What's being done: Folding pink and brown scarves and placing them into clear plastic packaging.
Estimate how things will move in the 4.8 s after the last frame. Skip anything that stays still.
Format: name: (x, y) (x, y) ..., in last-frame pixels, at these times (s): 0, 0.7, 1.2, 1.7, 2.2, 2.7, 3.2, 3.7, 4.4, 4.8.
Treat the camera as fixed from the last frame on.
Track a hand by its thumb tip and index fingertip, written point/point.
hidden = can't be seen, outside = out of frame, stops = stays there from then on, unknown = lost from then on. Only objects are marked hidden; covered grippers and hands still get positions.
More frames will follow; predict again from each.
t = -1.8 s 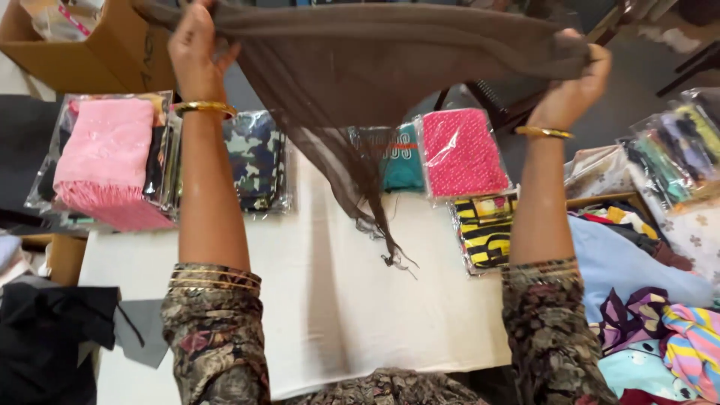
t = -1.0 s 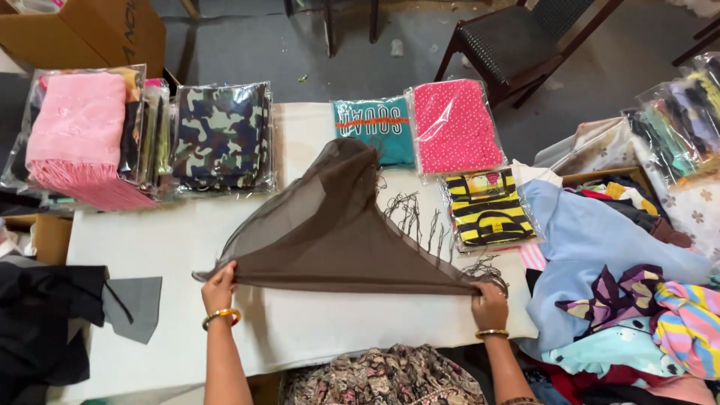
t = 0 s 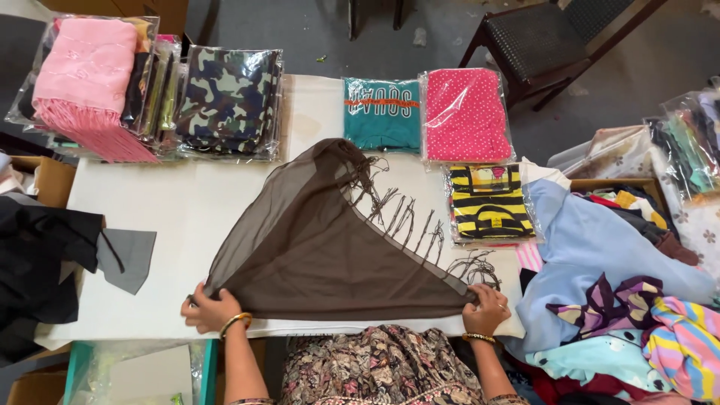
brown fringed scarf: (324, 250) (331, 253) (319, 249) (318, 257) (325, 259) (345, 270) (348, 260) (350, 267) (346, 278) (345, 286)
left hand: (225, 292)/(208, 285) (321, 182)/(321, 175) (368, 247)/(375, 224) (364, 275)/(375, 267) (364, 281)/(378, 273) (332, 160)/(332, 158) (320, 117)/(316, 124) (361, 191)/(361, 193) (361, 224)/(361, 229) (366, 241)/(365, 244)
right hand: (473, 305)/(468, 289) (382, 279)/(379, 262) (389, 272)/(387, 261) (382, 266)/(372, 254) (450, 237)/(443, 230) (442, 271)/(433, 267) (424, 268)/(422, 263) (400, 247)/(394, 239) (384, 257)/(381, 251) (381, 274)/(376, 267)

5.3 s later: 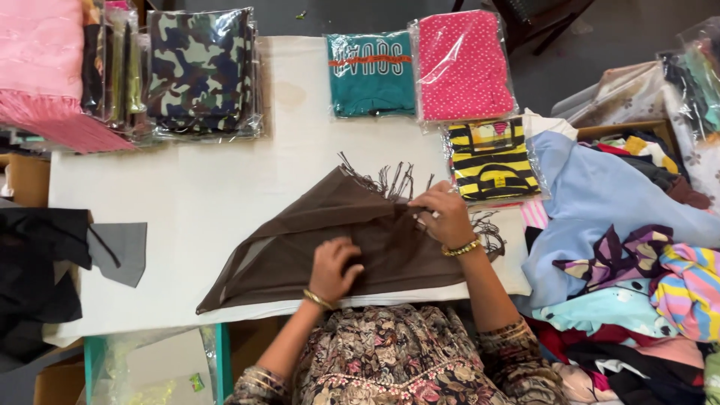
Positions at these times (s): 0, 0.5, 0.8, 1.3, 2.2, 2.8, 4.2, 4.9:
brown fringed scarf: (343, 231) (327, 252) (329, 248) (330, 244) (345, 248) (353, 231) (346, 224) (349, 234)
left hand: (363, 266)/(358, 253) (382, 239)/(382, 236) (391, 236)/(406, 211) (403, 201)/(407, 195) (418, 289)/(422, 285) (345, 213)/(338, 194) (304, 259)/(295, 254) (233, 274)/(226, 269)
right hand: (418, 210)/(413, 204) (421, 222)/(413, 219) (415, 231)/(411, 225) (411, 245)/(408, 239) (445, 205)/(444, 201) (454, 179)/(445, 174) (468, 250)/(461, 239) (476, 257)/(470, 249)

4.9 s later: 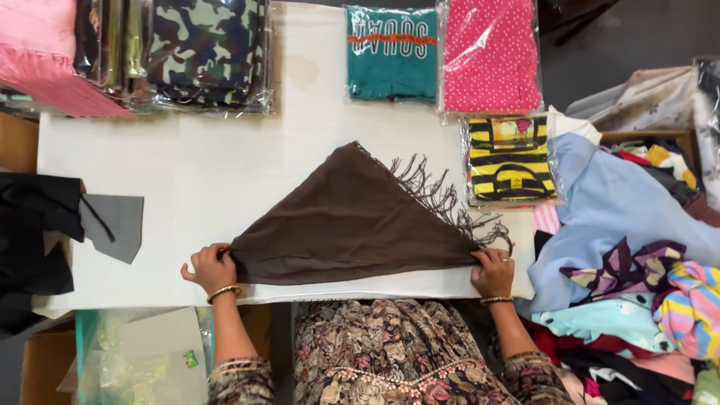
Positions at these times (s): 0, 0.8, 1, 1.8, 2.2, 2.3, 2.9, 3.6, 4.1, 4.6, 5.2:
brown fringed scarf: (351, 225) (330, 229) (323, 219) (291, 175) (292, 185) (292, 184) (287, 185) (266, 184) (275, 180) (291, 180) (277, 177)
left hand: (227, 254)/(220, 248) (239, 251)/(232, 243) (229, 235)/(225, 232) (263, 218)/(265, 205) (373, 242)/(386, 216) (375, 244)/(387, 217) (336, 242)/(334, 220) (303, 227)/(300, 212) (301, 164)/(297, 144) (308, 138)/(306, 111) (198, 199)/(178, 193)
right hand: (479, 263)/(474, 253) (348, 172)/(343, 161) (348, 159)/(348, 146) (411, 178)/(406, 164) (433, 228)/(418, 210) (430, 224)/(418, 211) (399, 176)/(390, 168) (304, 109)/(298, 99) (335, 169)/(329, 163) (351, 166)/(360, 153) (320, 190)/(314, 173)

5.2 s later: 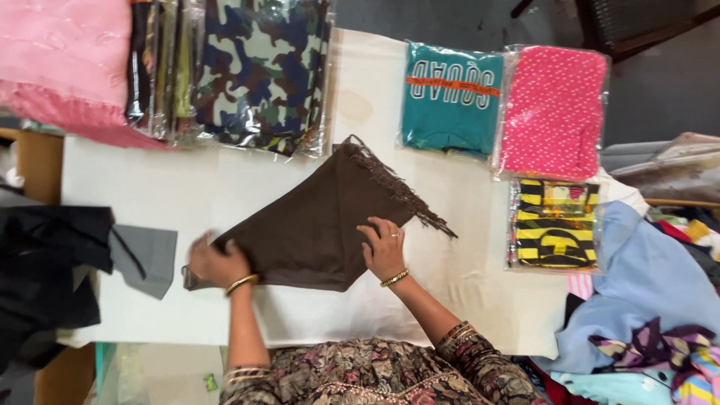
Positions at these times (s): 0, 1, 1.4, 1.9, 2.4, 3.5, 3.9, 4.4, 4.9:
brown fringed scarf: (321, 225) (346, 224) (346, 218) (347, 249) (346, 254) (356, 234) (355, 230) (358, 249) (292, 241)
left hand: (234, 241)/(214, 235) (303, 208)/(293, 204) (310, 236)/(277, 220) (308, 287)/(284, 256) (278, 277)/(291, 262) (319, 254)/(332, 231) (323, 243)/(335, 219) (299, 248)/(307, 241) (220, 237)/(220, 231)
right hand: (366, 244)/(362, 228) (376, 274)/(370, 261) (365, 273)/(350, 264) (370, 299)/(364, 298) (364, 322)/(352, 318) (380, 278)/(381, 258) (396, 267)/(394, 258) (411, 244)/(410, 241) (360, 208)/(356, 201)

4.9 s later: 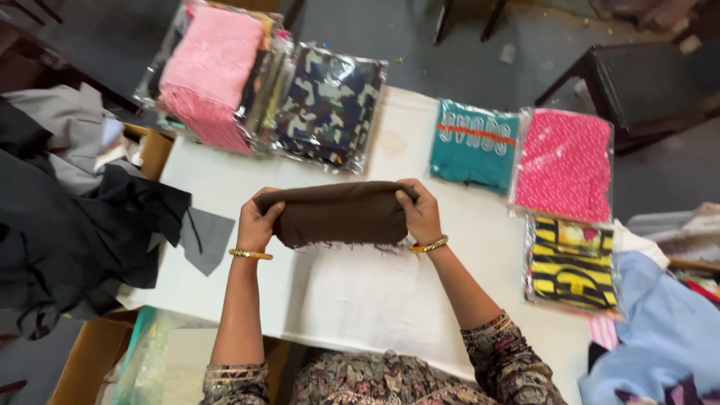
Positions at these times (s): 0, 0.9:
brown fringed scarf: (340, 214) (215, 78)
left hand: (284, 203)/(285, 198) (161, 40)/(156, 37)
right hand: (398, 193)/(396, 188) (268, 61)/(271, 54)

